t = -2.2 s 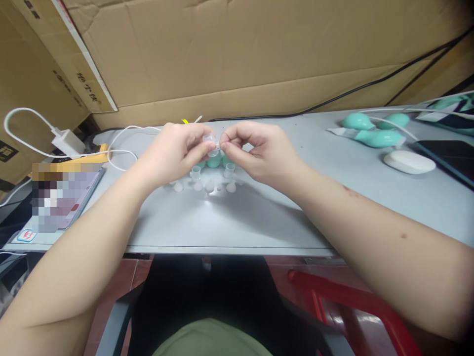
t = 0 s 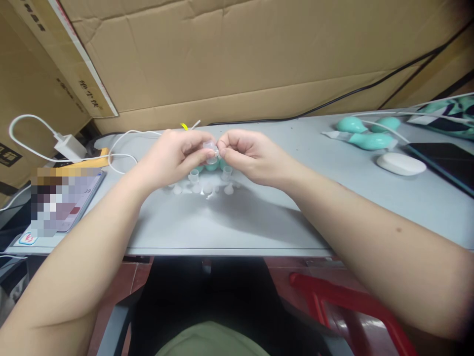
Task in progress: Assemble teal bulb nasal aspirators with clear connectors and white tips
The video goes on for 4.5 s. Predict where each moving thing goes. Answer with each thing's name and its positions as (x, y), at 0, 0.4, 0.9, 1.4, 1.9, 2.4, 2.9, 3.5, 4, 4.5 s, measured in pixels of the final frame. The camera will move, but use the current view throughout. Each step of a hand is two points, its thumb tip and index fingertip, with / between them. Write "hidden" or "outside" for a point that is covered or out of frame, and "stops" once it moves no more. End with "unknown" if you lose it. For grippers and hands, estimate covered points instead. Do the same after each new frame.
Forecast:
clear plastic connector: (213, 153) (212, 152) (212, 152) (212, 154) (211, 156) (211, 168) (209, 174) (215, 180) stops
white nozzle tip: (196, 189) (196, 189) (196, 189) (196, 189) (196, 189) (196, 189) (196, 189) (197, 187) (193, 185) (185, 185)
tiny translucent valve piece: hidden hidden hidden hidden hidden hidden (221, 194) (221, 194) (223, 208) (218, 190)
left hand: (212, 155)/(208, 160) (212, 152)/(209, 156) (215, 151)/(210, 157) (213, 154)/(212, 158) (209, 156)/(210, 159) (208, 171)/(210, 172) (202, 176)/(205, 176) (189, 187)/(192, 190) (179, 183)/(183, 188) (181, 183)/(181, 185)
right hand: (211, 154)/(225, 158) (214, 153)/(223, 155) (217, 156)/(226, 157) (210, 160)/(224, 158) (213, 158)/(226, 158) (221, 171)/(222, 178) (219, 169)/(219, 175) (217, 170)/(216, 176) (229, 208)/(228, 214) (221, 186)/(220, 196)

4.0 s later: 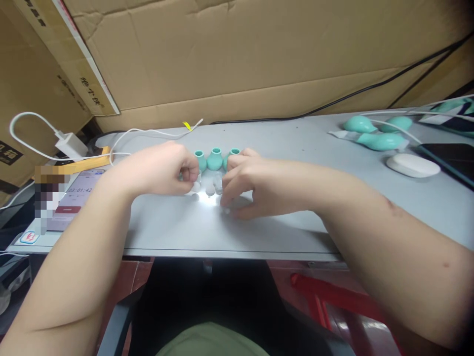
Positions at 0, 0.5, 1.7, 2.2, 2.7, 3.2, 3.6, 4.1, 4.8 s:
white nozzle tip: (196, 185) (187, 185) (212, 154) (213, 150) (215, 151) (214, 147) (213, 142) (192, 183) (189, 191)
tiny translucent valve piece: (225, 209) (220, 190) (222, 193) (222, 193) (222, 193) (222, 193) (222, 193) hidden hidden
left hand: (181, 183)/(184, 188) (183, 183)/(183, 185) (216, 162)/(213, 162) (217, 157)/(216, 156) (224, 158)/(215, 159) (220, 154)/(215, 156) (218, 149)/(214, 153) unknown
right hand: (231, 210)/(231, 215) (223, 186)/(222, 197) (214, 152)/(216, 157) (218, 149)/(220, 157) (215, 153)/(222, 155) (213, 144)/(223, 147) (211, 143)/(220, 144) (205, 180)/(201, 188) (205, 178)/(205, 186)

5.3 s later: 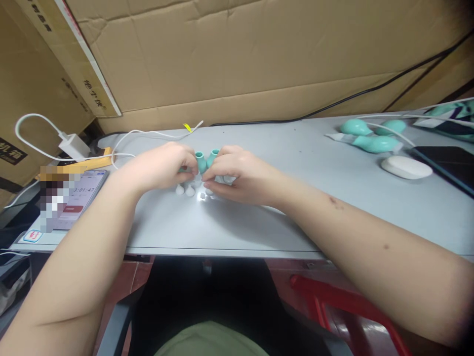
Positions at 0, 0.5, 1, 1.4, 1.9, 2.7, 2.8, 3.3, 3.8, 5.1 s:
clear plastic connector: (197, 179) (208, 159) (209, 156) (210, 158) (210, 157) (211, 152) (211, 153) (213, 158) (213, 157) (197, 153)
left hand: (189, 176)/(190, 181) (216, 155)/(201, 160) (225, 157)/(205, 157) (228, 152)/(207, 155) (231, 148)/(209, 153) (234, 143)/(210, 149) (233, 145)/(210, 150) (229, 154)/(209, 158) (231, 151)/(210, 155) (198, 149)/(191, 156)
right hand: (207, 181)/(204, 189) (203, 168)/(211, 160) (209, 152)/(212, 157) (216, 150)/(211, 157) (216, 150)/(214, 159) (213, 145)/(213, 150) (214, 147)/(214, 151) (218, 151)/(224, 156) (218, 151)/(226, 152) (219, 144)/(219, 153)

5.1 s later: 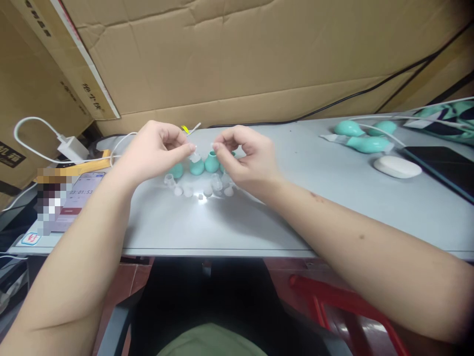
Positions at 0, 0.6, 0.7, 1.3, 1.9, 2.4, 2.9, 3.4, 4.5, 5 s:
clear plastic connector: (195, 154) (196, 181) (196, 180) stops
white nozzle tip: (178, 191) (178, 191) (178, 191) (179, 189) (195, 137) (199, 146) (200, 146) (198, 140) (172, 167) (176, 191)
left hand: (195, 150)/(189, 158) (190, 178)/(191, 181) (189, 177)/(192, 178) (169, 184)/(173, 192) (201, 145)/(195, 140) (196, 149)/(195, 155) (198, 148)/(195, 154) (193, 145)/(190, 150) (174, 170)/(170, 171) (164, 190)/(172, 192)
right hand: (216, 145)/(216, 155) (203, 172)/(204, 182) (205, 168)/(204, 178) (208, 163)/(202, 170) (190, 140)/(197, 134) (192, 148)/(199, 145) (198, 144)/(206, 145) (195, 139)/(207, 142) (193, 167)/(187, 172) (186, 177)/(188, 190)

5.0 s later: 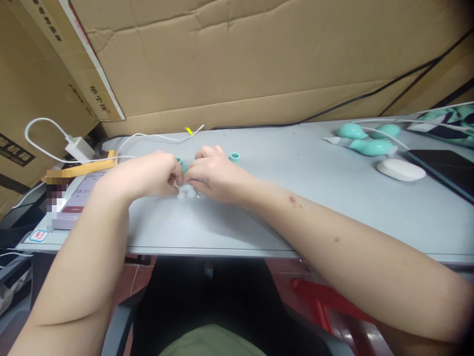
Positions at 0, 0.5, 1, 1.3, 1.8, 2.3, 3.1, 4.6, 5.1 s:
clear plastic connector: (175, 181) (176, 180) (177, 174) (190, 152) (197, 147) (199, 148) (203, 151) stops
left hand: (169, 190)/(176, 192) (165, 180)/(172, 180) (169, 173)/(174, 174) (189, 150)/(192, 146) (198, 155)/(201, 145) (197, 153)/(201, 149) (201, 155)/(206, 153) (209, 157)/(207, 158) (208, 154)/(202, 156)
right hand: (191, 178)/(192, 191) (198, 183)/(185, 193) (194, 175)/(184, 181) (192, 166)/(189, 151) (195, 151)/(193, 151) (209, 148)/(209, 155) (210, 146)/(210, 153) (209, 147)/(211, 152) (213, 147)/(216, 152)

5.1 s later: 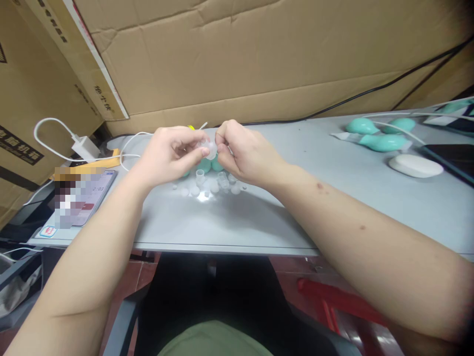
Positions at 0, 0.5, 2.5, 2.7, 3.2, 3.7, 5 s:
clear plastic connector: (210, 149) (206, 149) (191, 143) (185, 166) (180, 176) (178, 180) (178, 180)
left hand: (211, 151)/(206, 153) (206, 154)/(207, 154) (197, 147)/(190, 154) (189, 170)/(186, 172) (173, 179)/(181, 177) (185, 175)/(180, 174) (177, 130)/(180, 129)
right hand: (217, 144)/(219, 149) (211, 145)/(210, 151) (216, 131)/(218, 140) (213, 161)/(215, 168) (212, 175)/(213, 180) (230, 124)/(234, 133) (232, 143)/(246, 150)

